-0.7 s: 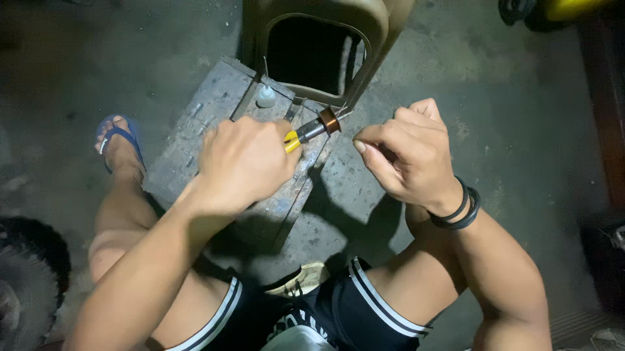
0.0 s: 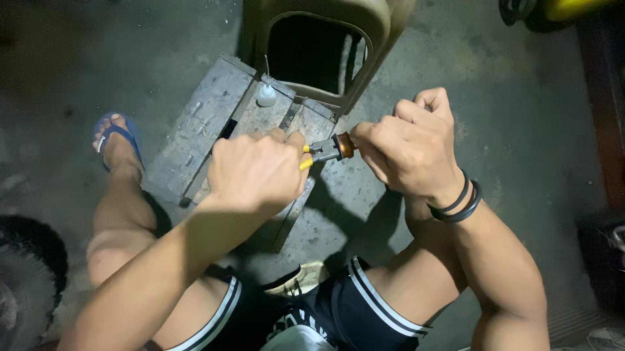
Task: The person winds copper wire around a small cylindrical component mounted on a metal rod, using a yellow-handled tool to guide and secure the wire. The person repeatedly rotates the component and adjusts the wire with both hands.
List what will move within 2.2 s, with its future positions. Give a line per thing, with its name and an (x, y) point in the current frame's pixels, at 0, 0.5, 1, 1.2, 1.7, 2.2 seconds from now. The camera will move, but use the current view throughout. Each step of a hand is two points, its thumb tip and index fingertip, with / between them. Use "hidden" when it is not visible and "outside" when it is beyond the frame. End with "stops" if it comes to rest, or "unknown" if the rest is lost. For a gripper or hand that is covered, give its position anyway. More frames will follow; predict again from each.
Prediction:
yellow-handled pliers: (318, 153) (328, 162) (312, 128) (311, 127) (321, 140) (335, 166)
small copper wire spool: (344, 145) (356, 159) (342, 116) (339, 114) (346, 133) (366, 163)
left hand: (306, 155)/(288, 150) (315, 159)/(299, 155) (308, 139)/(283, 122) (304, 138)/(279, 124) (310, 138)/(287, 136) (325, 146)/(300, 151)
right hand: (364, 122)/(361, 135) (361, 122)/(365, 131) (352, 138)/(353, 143) (357, 141)/(360, 151) (378, 125)/(378, 144) (365, 125)/(369, 135)

